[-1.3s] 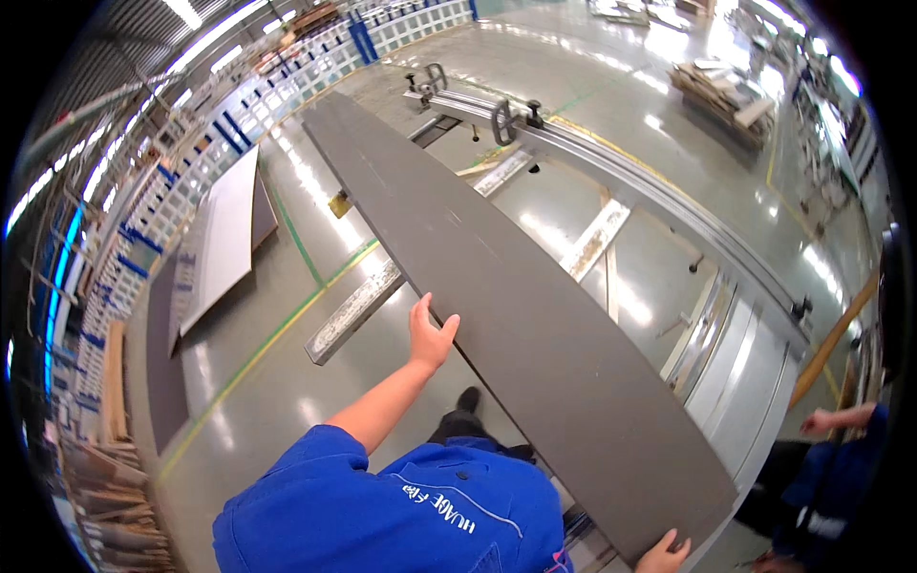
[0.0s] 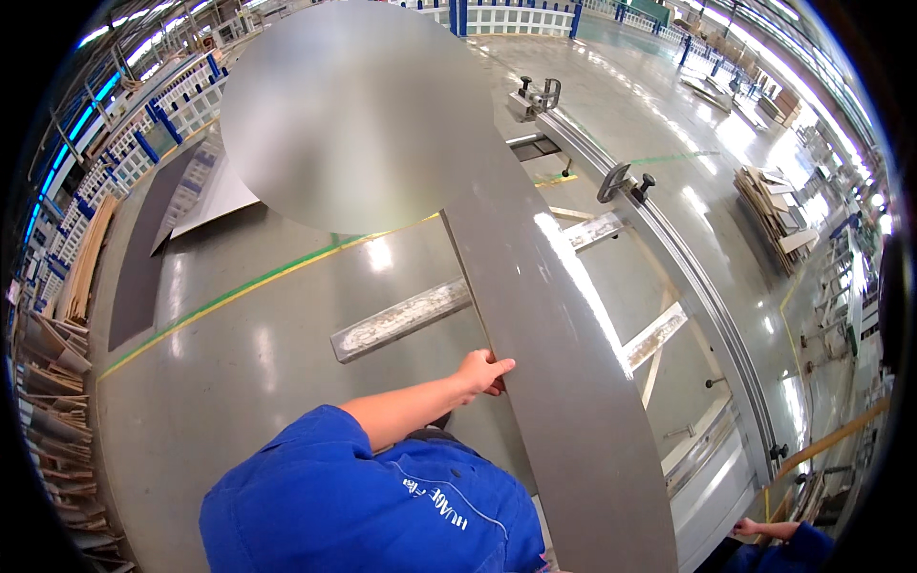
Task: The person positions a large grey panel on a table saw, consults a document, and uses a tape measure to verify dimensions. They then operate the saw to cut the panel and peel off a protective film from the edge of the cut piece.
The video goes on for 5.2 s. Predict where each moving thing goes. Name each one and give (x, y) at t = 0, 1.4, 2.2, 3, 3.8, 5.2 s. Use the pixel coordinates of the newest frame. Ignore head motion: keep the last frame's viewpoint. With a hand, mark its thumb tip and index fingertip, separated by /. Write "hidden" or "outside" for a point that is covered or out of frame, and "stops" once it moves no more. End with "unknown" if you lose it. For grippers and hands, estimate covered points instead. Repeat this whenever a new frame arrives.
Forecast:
long grey panel: (537, 308) (584, 446) (591, 441) (593, 442) (593, 437) (539, 304)
left hand: (513, 360)/(505, 367) (495, 334)/(485, 344) (491, 329)/(479, 340) (491, 329)/(478, 339) (491, 331)/(480, 339) (508, 351)/(498, 364)
right hand: outside outside (662, 556)/outside (667, 566)/outside outside outside

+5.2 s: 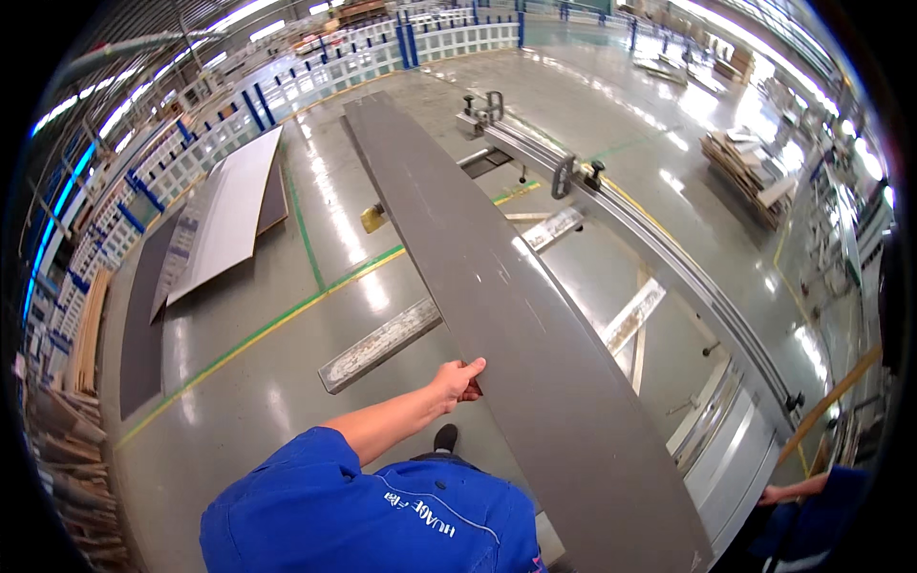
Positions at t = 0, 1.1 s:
long grey panel: (509, 308) (425, 344)
left hand: (484, 358)/(478, 372) (348, 346)/(384, 357)

